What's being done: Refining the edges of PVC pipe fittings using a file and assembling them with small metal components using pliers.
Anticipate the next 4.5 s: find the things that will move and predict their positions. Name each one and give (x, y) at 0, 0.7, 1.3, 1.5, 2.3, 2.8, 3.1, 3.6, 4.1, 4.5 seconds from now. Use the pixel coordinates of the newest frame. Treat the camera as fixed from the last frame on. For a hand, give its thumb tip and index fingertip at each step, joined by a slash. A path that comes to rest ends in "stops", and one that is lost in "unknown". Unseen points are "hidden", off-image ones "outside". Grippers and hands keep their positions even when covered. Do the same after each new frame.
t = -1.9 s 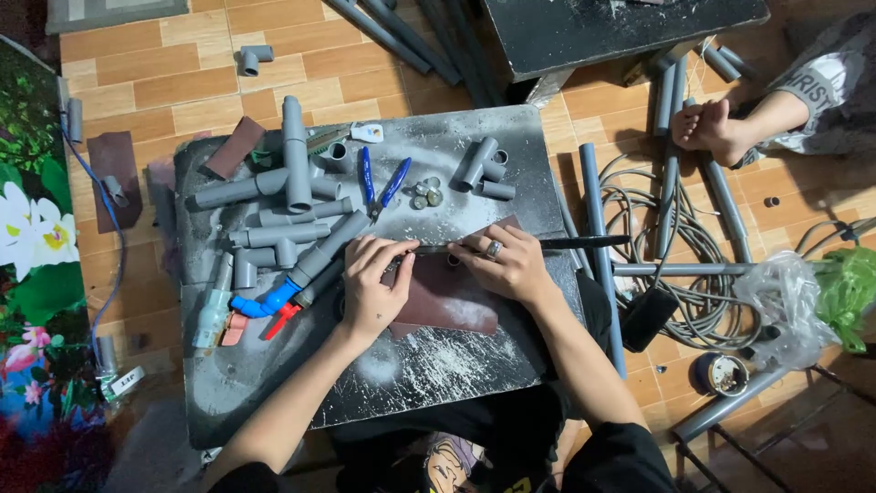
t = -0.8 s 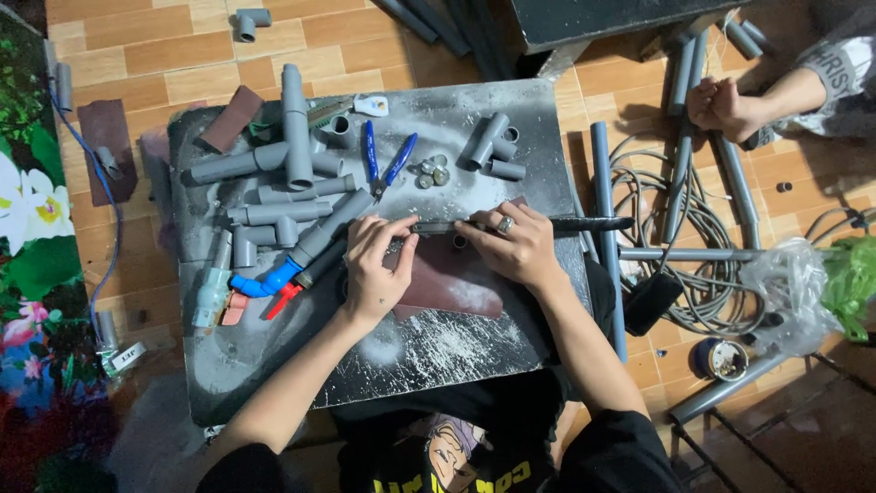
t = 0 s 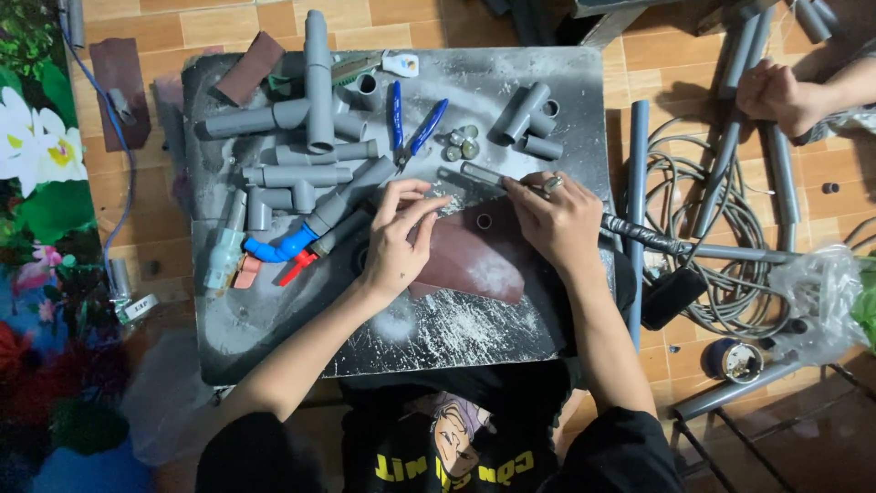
long metal blade with black taped handle: (575, 210) (563, 205) (572, 207) (573, 212) (566, 215) (567, 211) (560, 212) (557, 213) (540, 214) (529, 224)
small gray PVC piece: (449, 204) hidden hidden hidden hidden hidden hidden (436, 176) (434, 184) (431, 196)
left hand: (433, 206)/(445, 200) (444, 215)/(444, 185) (426, 180)/(438, 172) (425, 159)/(437, 154) (412, 155)/(428, 148) (427, 162)/(423, 167) (430, 177)/(427, 188) (426, 178)/(435, 174) (430, 179)/(437, 177) (431, 184)/(438, 180)
right hand: (519, 186)/(506, 187) (509, 194)/(498, 192) (523, 199)/(506, 191) (515, 195)/(502, 189) (512, 201)/(499, 190) (522, 195)/(505, 186) (519, 198)/(504, 188) (507, 201)/(497, 189) (510, 200)/(496, 200) (482, 209)/(469, 205)

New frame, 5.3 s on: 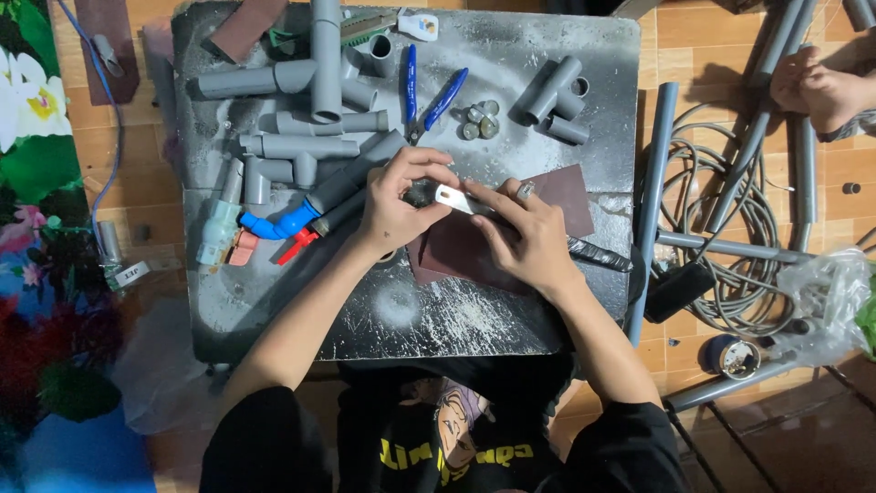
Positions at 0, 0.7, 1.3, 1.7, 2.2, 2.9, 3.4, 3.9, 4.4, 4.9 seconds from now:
long metal blade with black taped handle: (534, 231) (532, 231) (544, 226) (552, 229) (555, 230) (555, 232) (571, 236) (576, 238) (581, 237) (583, 235)
small gray PVC piece: (453, 196) (454, 195) (466, 192) (465, 196) (465, 198) (466, 202) (470, 203) (470, 206) stops
left hand: (455, 190)/(449, 165) (452, 195)/(443, 166) (461, 196)/(445, 127) (462, 199)/(454, 134) (463, 202)/(458, 140) (468, 199)/(468, 199) (470, 200)/(469, 198) (471, 205)/(465, 203) (472, 208)/(462, 209) (474, 207)/(461, 210)
right hand: (475, 216)/(466, 192) (477, 209)/(464, 190) (488, 202)/(474, 192) (484, 206)/(477, 199) (482, 206)/(472, 201) (483, 209)/(476, 207) (488, 211)/(485, 211) (490, 215)/(485, 213) stops

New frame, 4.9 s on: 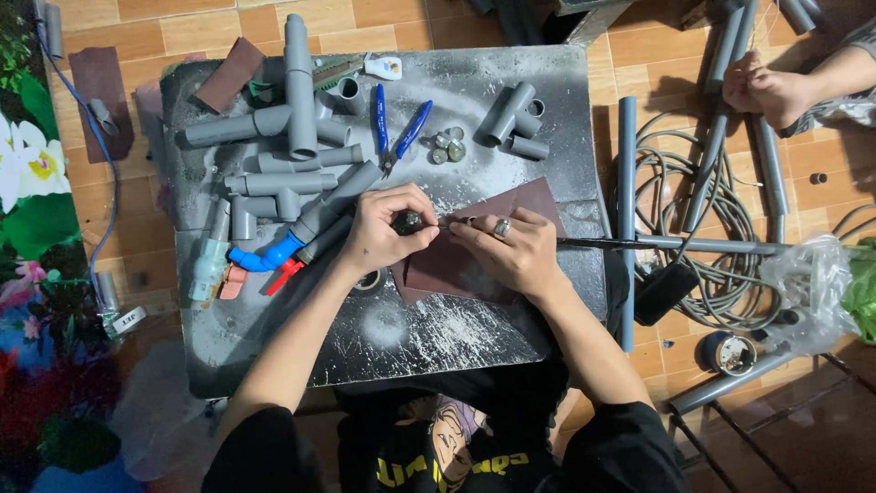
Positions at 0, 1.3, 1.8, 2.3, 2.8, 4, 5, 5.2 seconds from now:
left hand: (443, 223)/(432, 227) (449, 225)/(446, 225) (445, 230)/(440, 235) (443, 228)/(439, 233) (447, 226)/(451, 225) (449, 233)/(444, 231) stops

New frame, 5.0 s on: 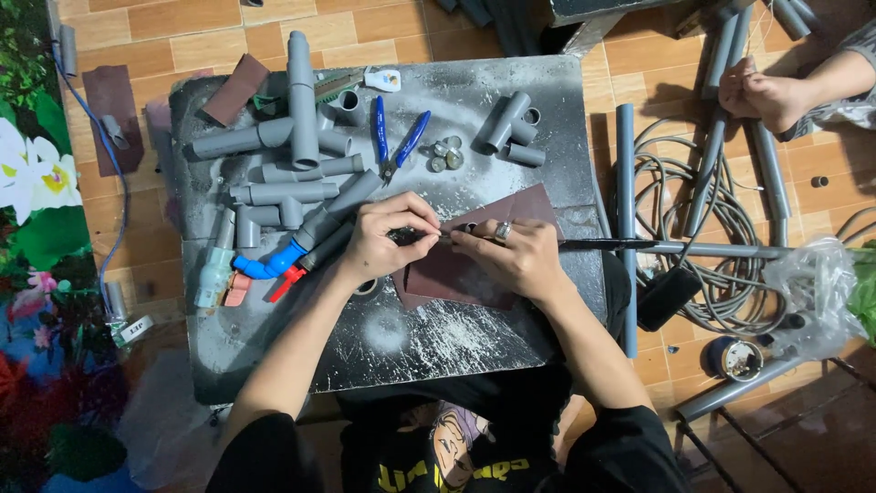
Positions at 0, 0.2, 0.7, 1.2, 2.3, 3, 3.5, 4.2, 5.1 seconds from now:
long metal blade with black taped handle: (545, 242) (544, 244) (539, 246) (538, 235) (529, 212) stops
small gray PVC piece: (442, 234) (443, 233) (440, 234) (421, 213) (440, 225) (436, 229) hidden hidden hidden
left hand: (440, 230)/(435, 236) (439, 228)/(434, 234) (440, 225)/(435, 235) (419, 201)/(420, 209) (435, 220)/(436, 227) (432, 230)/(435, 222) (433, 235)/(441, 248) (440, 238)/(441, 251) (440, 231)/(437, 241)
right hand: (469, 241)/(452, 240) (461, 240)/(453, 237) (457, 244)/(452, 239) (466, 235)/(463, 228) (450, 230)/(444, 222) (440, 229)/(445, 231) (444, 235)/(454, 241) (447, 238)/(458, 243) (443, 233)/(446, 233)

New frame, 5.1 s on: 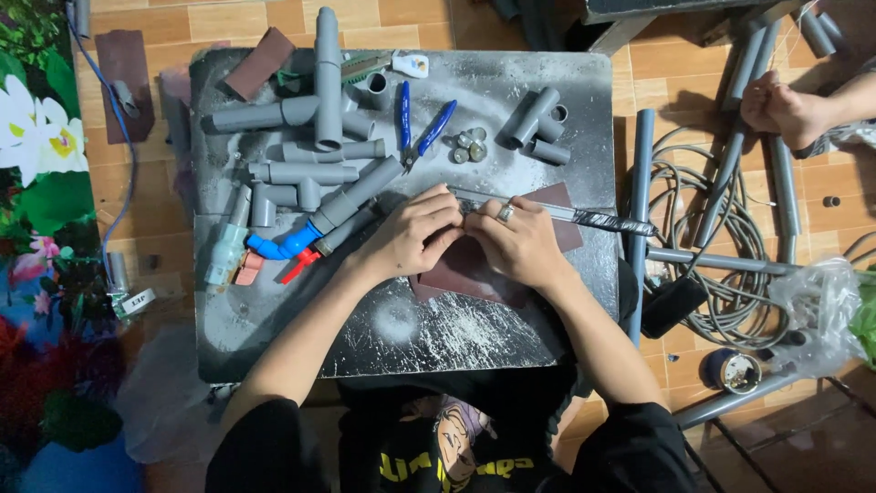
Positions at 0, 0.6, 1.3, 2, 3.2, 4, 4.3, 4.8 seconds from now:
left hand: (463, 223)/(459, 234) (455, 236)/(467, 236) (446, 194)/(438, 202) (436, 194)/(434, 198) (430, 191)/(436, 190) (427, 195)/(438, 195) (429, 198)/(436, 198) (440, 195)/(440, 198)
right hand: (468, 226)/(469, 226) (480, 229)/(479, 237) (510, 191)/(509, 193) (492, 154)/(489, 149) (495, 153)/(493, 149) (486, 162)/(486, 156) stops

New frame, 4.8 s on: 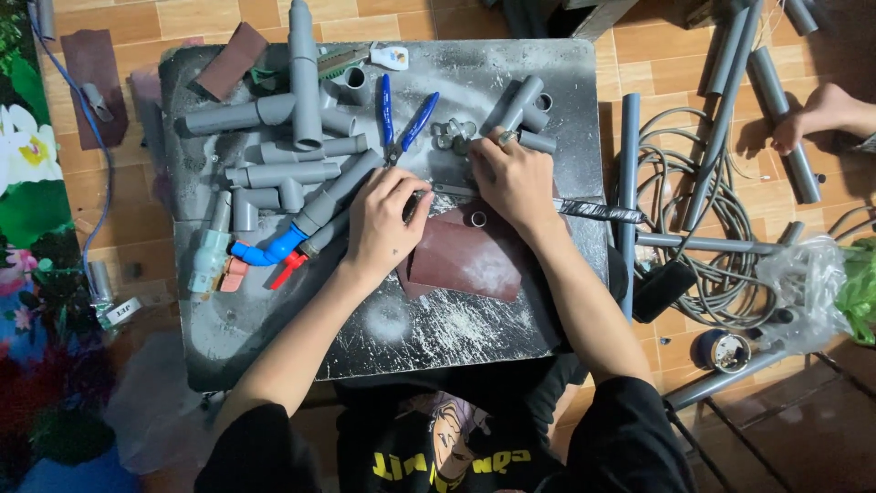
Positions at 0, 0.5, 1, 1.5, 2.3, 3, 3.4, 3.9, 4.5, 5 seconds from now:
left hand: (428, 191)/(428, 194) (434, 192)/(430, 191) (434, 192)/(431, 183) (431, 195)/(427, 168) (431, 195)/(426, 170) (427, 193)/(420, 164) (422, 195)/(416, 159) (424, 198)/(416, 157) (423, 196)/(419, 159) (423, 198)/(413, 149)
right hand: (477, 154)/(475, 153) (478, 151)/(473, 150) (472, 153)/(474, 158) (473, 149)/(470, 156) (476, 159)/(480, 155) (481, 151)/(473, 138) (474, 154)/(475, 145) (483, 148)/(478, 128) (467, 146)/(468, 123) (468, 153)/(472, 113)

